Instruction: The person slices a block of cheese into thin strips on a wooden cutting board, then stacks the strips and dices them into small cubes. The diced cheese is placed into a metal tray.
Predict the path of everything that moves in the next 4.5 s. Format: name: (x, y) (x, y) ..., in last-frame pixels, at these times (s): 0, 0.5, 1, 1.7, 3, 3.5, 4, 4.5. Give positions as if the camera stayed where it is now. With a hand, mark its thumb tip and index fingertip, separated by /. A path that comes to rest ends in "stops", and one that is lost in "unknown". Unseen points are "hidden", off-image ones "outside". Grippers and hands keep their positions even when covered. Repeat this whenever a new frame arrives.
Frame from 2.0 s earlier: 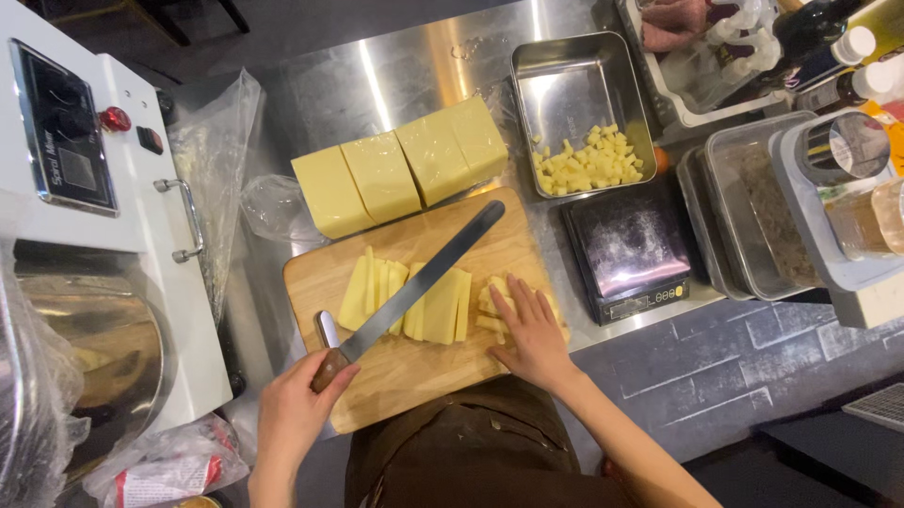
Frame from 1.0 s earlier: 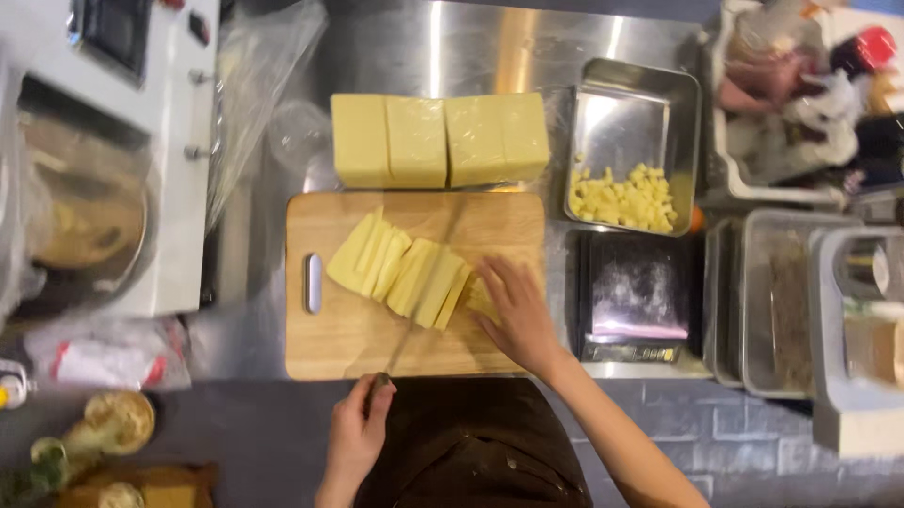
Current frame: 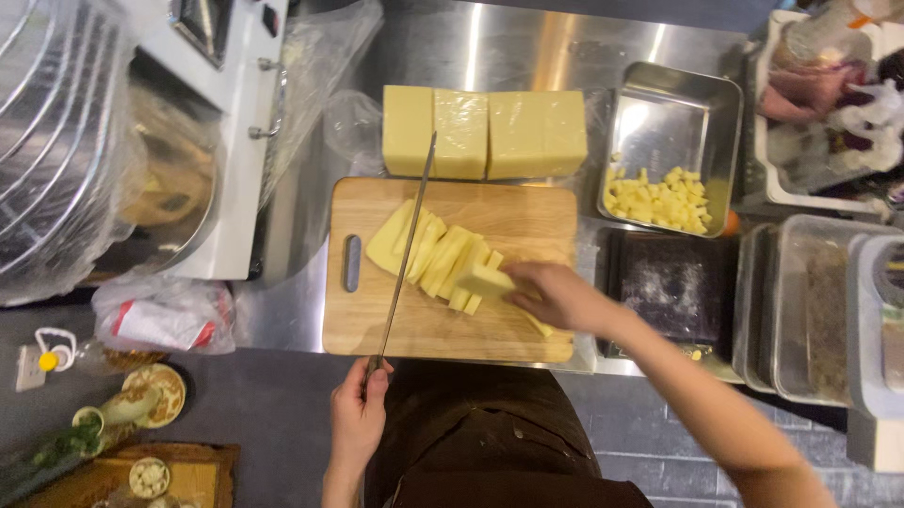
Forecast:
long knife with wooden handle: (404, 262) (467, 261) (461, 268) (416, 277) (416, 266) (433, 271) (434, 278) (439, 277)
smaller stack of cheese strips: (531, 310) (528, 302) (530, 287) (529, 254) (533, 265) (532, 267) (521, 284) (514, 272)
left hand: (382, 370)/(386, 370) (418, 346)/(413, 348) (415, 354)/(406, 356) (384, 367)/(381, 369) (383, 351)/(375, 351) (399, 354)/(389, 354) stops
right hand: (509, 304)/(500, 283) (518, 336)/(536, 292) (529, 323)/(533, 253) (535, 288)/(526, 216) (536, 305)/(537, 288) (533, 311)/(519, 223) (525, 328)/(495, 253) (522, 317)/(498, 243)

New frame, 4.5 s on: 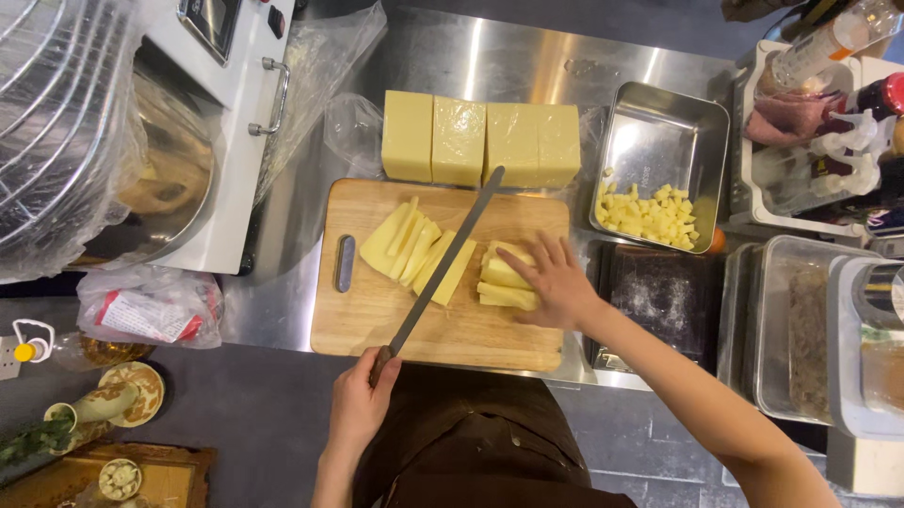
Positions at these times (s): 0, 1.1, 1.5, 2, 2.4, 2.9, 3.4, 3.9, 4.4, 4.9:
long knife with wooden handle: (436, 278) (381, 272) (365, 267) (293, 268) (322, 226) (319, 236) stops
larger bunch of cheese strips: (417, 251) (407, 255) (409, 251) (400, 252) (418, 258) (429, 263) (427, 266) (420, 259) (423, 266) (424, 272)
single thin cheese strip: (506, 301) (491, 317) stops
left hand: (398, 358)/(386, 360) (363, 361)/(358, 363) (347, 354)/(343, 354) (295, 338)/(283, 342) (332, 288)/(301, 263) (407, 248)/(396, 233) (407, 252)/(398, 245) (430, 276)/(411, 235) (432, 299)/(410, 250) (421, 301)/(399, 245)
right hand: (517, 321)/(496, 248) (464, 282)/(433, 248) (453, 264)/(425, 252) (390, 267)/(377, 234) (381, 268)/(386, 243) (432, 288)/(469, 255) (441, 280)/(466, 262) (450, 269)/(440, 264) (423, 264)/(432, 257) (397, 302)/(440, 236)

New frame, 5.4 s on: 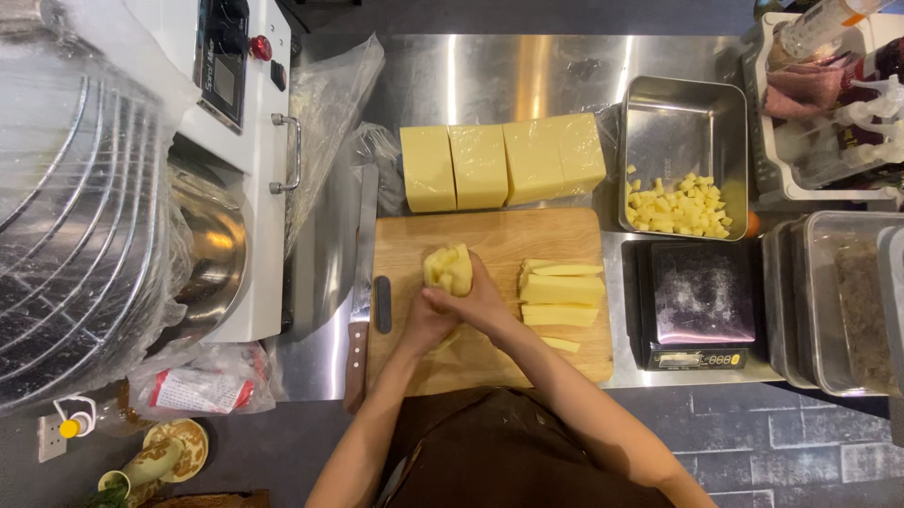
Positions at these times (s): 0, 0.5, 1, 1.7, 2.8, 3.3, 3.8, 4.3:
larger bunch of cheese strips: (449, 275) (440, 285) (482, 252) (491, 252) (485, 254) stops
left hand: (472, 306)/(468, 282) (433, 300)/(451, 278) (489, 273)/(493, 255) (484, 284)/(498, 221) (508, 267)/(497, 221) (558, 360)/(558, 338) (561, 326)/(563, 321) (563, 305)/(565, 307)
right hand: (429, 294)/(450, 254) (449, 299)/(463, 256) (503, 269)/(484, 267) (550, 335)/(544, 242) (555, 328)/(542, 262) (560, 326)/(544, 258) (570, 321)/(548, 259) (574, 315)/(554, 256)

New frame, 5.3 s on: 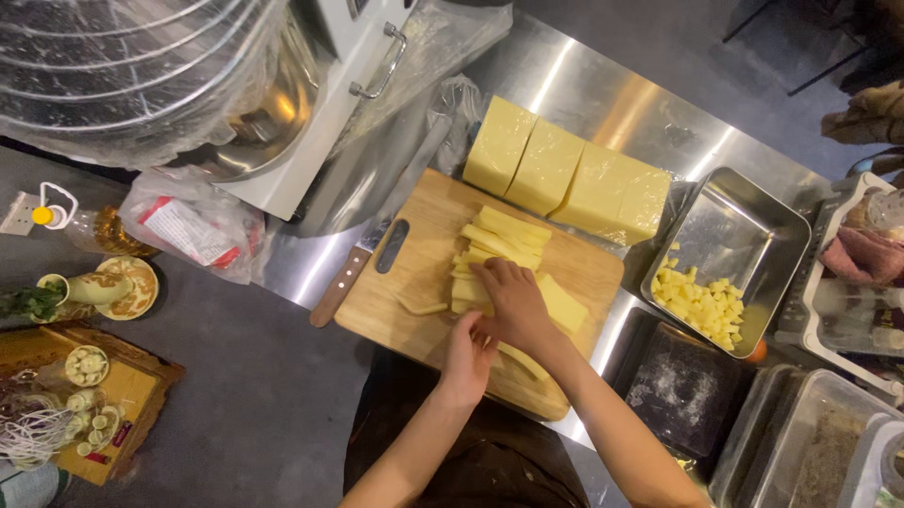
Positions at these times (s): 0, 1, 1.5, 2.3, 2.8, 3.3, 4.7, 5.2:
left hand: (474, 310)/(477, 312) (475, 330)/(473, 291) (465, 335)/(498, 313) (491, 272)/(508, 242) (492, 254)/(505, 232) (426, 305)/(423, 281) (468, 208)/(480, 196) (476, 217)/(481, 201)
right hand: (475, 317)/(473, 263) (547, 307)/(573, 270) (545, 319)/(557, 308) (535, 340)/(545, 321) (548, 325)/(560, 310) (514, 373)/(527, 351) (535, 248)/(539, 230) (528, 250)/(528, 230)

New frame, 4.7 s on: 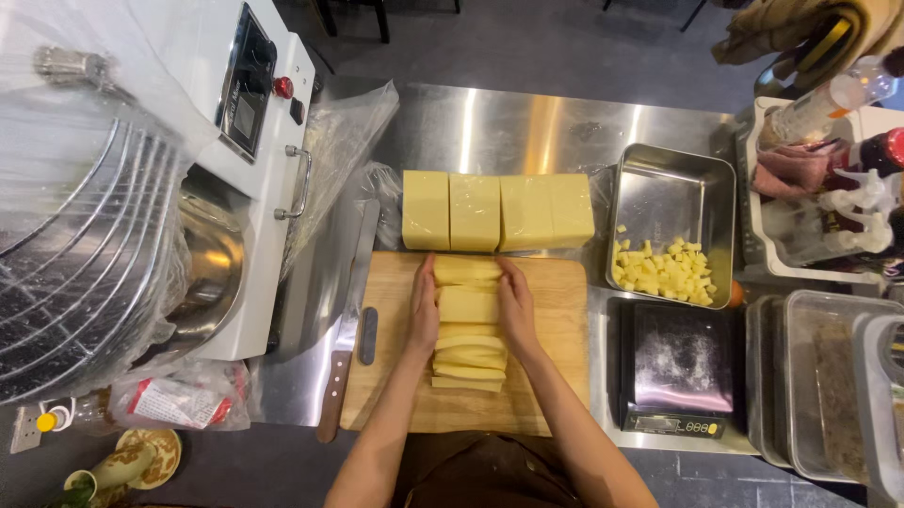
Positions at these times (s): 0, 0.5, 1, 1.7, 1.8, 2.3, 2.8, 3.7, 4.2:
smaller stack of cheese strips: (469, 356) (469, 356) (476, 352) (474, 360) (474, 360) (474, 360) (474, 364) (466, 372) (465, 374)
larger bunch of cheese strips: (468, 292) (471, 289) (478, 287) (475, 300) (476, 303) (476, 301) (476, 301) (466, 309) (468, 313)
left hand: (426, 274)/(434, 255) (437, 278)/(437, 258) (441, 303)/(431, 279) (459, 276)/(458, 271) (450, 278)/(456, 271) (424, 296)/(434, 268) (445, 349)/(439, 328) (423, 327)/(411, 293) (421, 317)/(428, 285)
right hand: (503, 280)/(500, 261) (495, 288)/(489, 268) (519, 304)/(524, 278) (479, 283)/(467, 269) (490, 277)/(482, 260) (526, 302)/(531, 269) (503, 360)/(513, 329) (480, 328)/(496, 285) (519, 318)/(514, 293)

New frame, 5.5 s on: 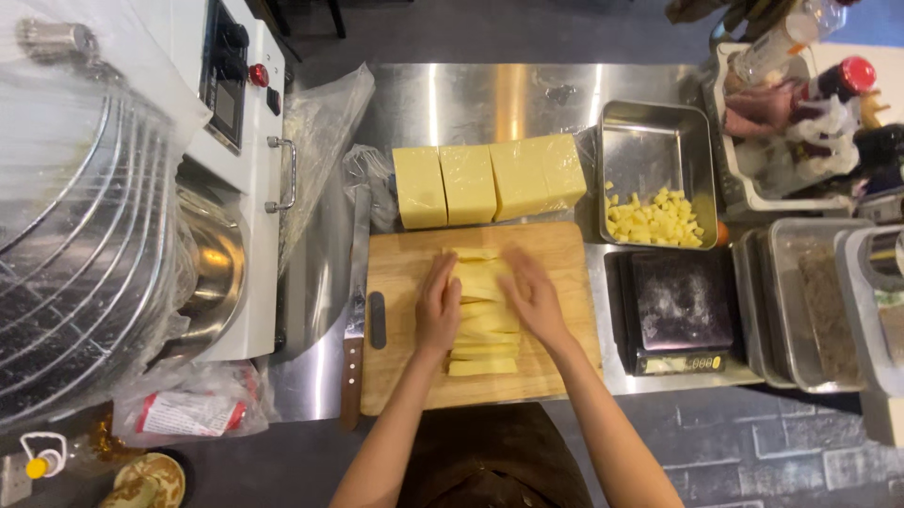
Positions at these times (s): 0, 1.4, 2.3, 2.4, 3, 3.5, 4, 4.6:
long knife with wooden handle: (356, 306) (356, 306) (356, 306) (356, 306) (374, 335) (424, 355) (479, 332) (475, 340)
left hand: (457, 279)/(455, 254) (471, 270)/(473, 256) (428, 277)/(421, 253) (415, 309)/(395, 286) (387, 402)/(365, 392) (435, 455)/(420, 441) (489, 423)/(485, 421) (488, 433)/(485, 439)
right hand: (497, 285)/(501, 256) (501, 269)/(493, 255) (482, 298)/(477, 241) (480, 294)/(477, 230) (505, 329)/(504, 313) (519, 322)/(516, 302) (475, 270)/(475, 239) (469, 267)/(462, 237)

